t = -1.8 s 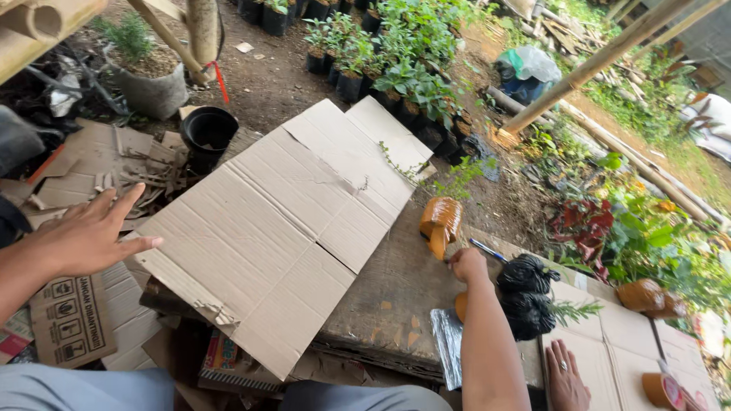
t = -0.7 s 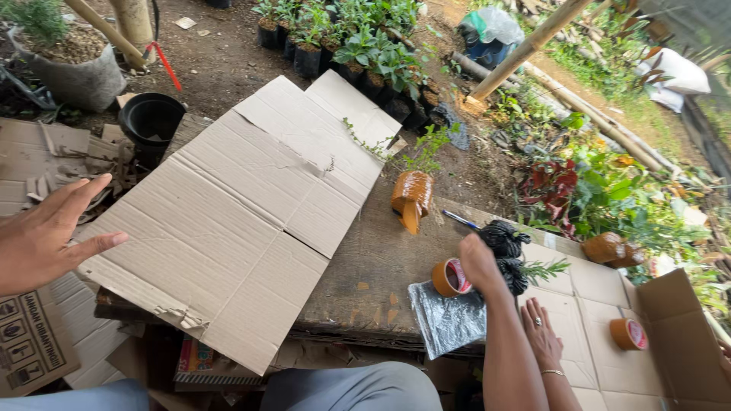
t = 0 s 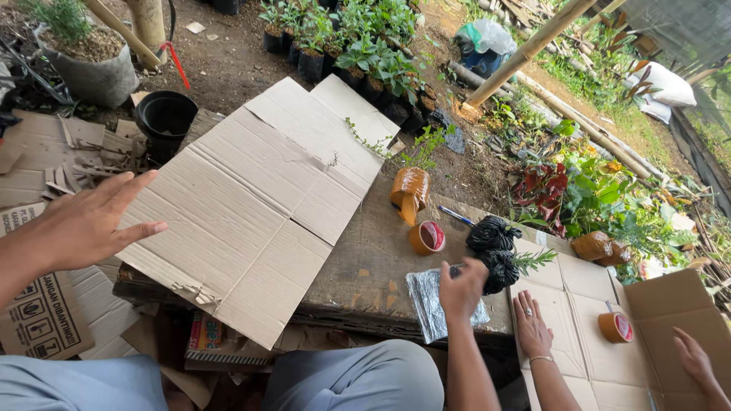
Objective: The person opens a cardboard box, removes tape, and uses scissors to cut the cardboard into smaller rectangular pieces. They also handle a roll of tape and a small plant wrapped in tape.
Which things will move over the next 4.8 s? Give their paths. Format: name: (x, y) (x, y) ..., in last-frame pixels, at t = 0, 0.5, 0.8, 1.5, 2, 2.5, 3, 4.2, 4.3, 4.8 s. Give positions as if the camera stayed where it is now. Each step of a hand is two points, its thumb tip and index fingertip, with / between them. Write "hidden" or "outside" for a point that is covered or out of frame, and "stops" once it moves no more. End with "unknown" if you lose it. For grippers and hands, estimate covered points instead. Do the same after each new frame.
large flattened cardboard sheet: (254, 205) (262, 183) (259, 191) (268, 203) stops
small black cutter blade: (455, 272) (457, 354) (475, 399) hidden hidden (413, 244) (332, 239) (320, 231) (319, 231) (327, 231)
silver foil pouch: (443, 301) (462, 306) (457, 346) hidden hidden hidden hidden hidden hidden hidden
left hand: (155, 231)/(139, 174) (132, 235)/(89, 177) (125, 228)/(87, 188) (128, 232)/(91, 180) (177, 229)/(163, 165) (289, 226)/(295, 191) (275, 263)/(275, 219) (87, 213)/(100, 193) (100, 194)/(98, 198) (55, 192)/(35, 210)
right hand: (446, 265)/(466, 263) (458, 334)/(477, 346) (517, 308)/(525, 275) (533, 320)/(533, 285) (525, 322)/(536, 286) (402, 244)/(411, 237) (312, 233)/(329, 228) (326, 228)/(323, 199) (323, 224)/(317, 201) (324, 210)/(312, 208)

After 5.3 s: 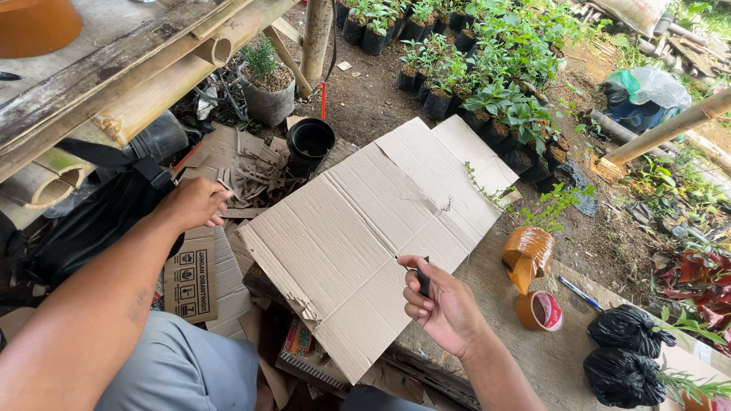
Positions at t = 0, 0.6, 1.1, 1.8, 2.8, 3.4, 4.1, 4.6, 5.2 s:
small black cutter blade: (424, 277) (433, 272) (433, 274) (434, 272) (424, 275) (432, 275) (414, 252) (380, 257) (287, 207)
left hand: (225, 198)/(227, 198) (218, 207)/(222, 197) (221, 196)/(220, 204) (223, 167)/(210, 195) (257, 237)/(251, 223) (233, 209)/(239, 207) (203, 175)/(212, 188) (276, 235)/(249, 223) (270, 250)/(239, 203)
right hand: (421, 260)/(399, 264) (445, 257)/(413, 258) (445, 255)/(415, 259) (445, 254)/(416, 261) (428, 264)/(410, 259) (436, 259)/(422, 253) (416, 244)/(408, 251) (382, 262)/(376, 275) (286, 208)/(296, 215)

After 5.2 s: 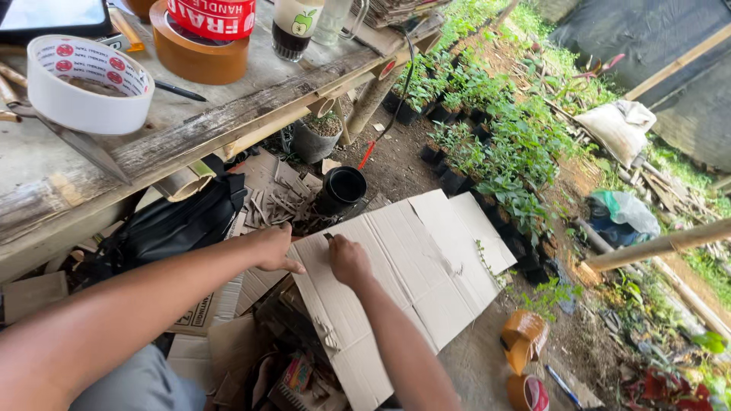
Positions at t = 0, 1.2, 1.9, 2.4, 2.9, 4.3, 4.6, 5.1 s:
large flattened cardboard sheet: (394, 288) (390, 291) (392, 282) (389, 282) (382, 285) (383, 302) stops
small black cutter blade: (329, 237) (316, 239) (345, 283) (367, 331) (413, 390) (333, 234) stops
left hand: (303, 273)/(283, 224) (290, 273)/(293, 254) (293, 268)/(296, 254) (290, 268)/(292, 254) (278, 267)/(285, 240) (286, 262)/(305, 247) (299, 239)/(307, 243) (307, 276)/(308, 250)
right hand: (329, 239)/(333, 247) (321, 248)/(323, 251) (349, 293)/(353, 300) (375, 344)/(378, 346) (418, 395)/(424, 404) (336, 240)/(341, 250) stops

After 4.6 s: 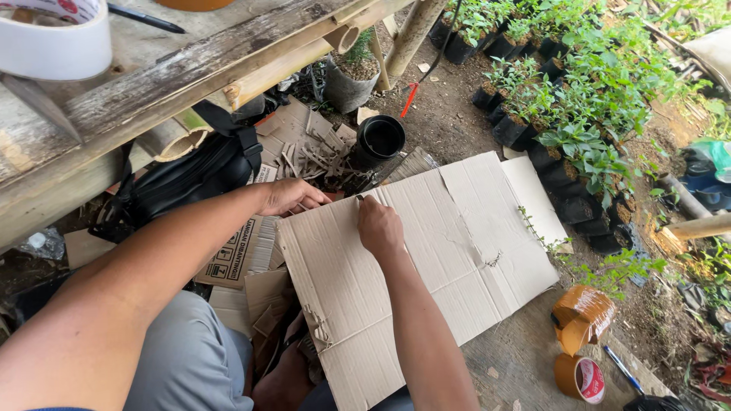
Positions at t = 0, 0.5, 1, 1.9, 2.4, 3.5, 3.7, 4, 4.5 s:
large flattened cardboard sheet: (411, 269) (409, 270) (408, 272) (407, 271) (405, 269) (400, 275) (403, 275) (396, 281) (400, 272)
small black cutter blade: (360, 199) (358, 200) (356, 206) (395, 291) (433, 368) (414, 251) (386, 207) (380, 190) (380, 189)
left hand: (322, 200)/(332, 205) (330, 240)/(334, 212) (329, 242)/(332, 216) (329, 243)/(333, 217) (331, 243)/(334, 217) (344, 266)/(369, 219) (347, 262)/(372, 220) (338, 254)/(367, 201) (350, 239)/(343, 192)
right hand: (362, 204)/(367, 213) (360, 206)/(364, 213) (363, 220)/(363, 222) (395, 299)/(401, 307) (435, 376)/(441, 385) (417, 257)/(420, 267) (389, 213)/(395, 222) (384, 193)/(386, 201) (384, 198)/(384, 202)

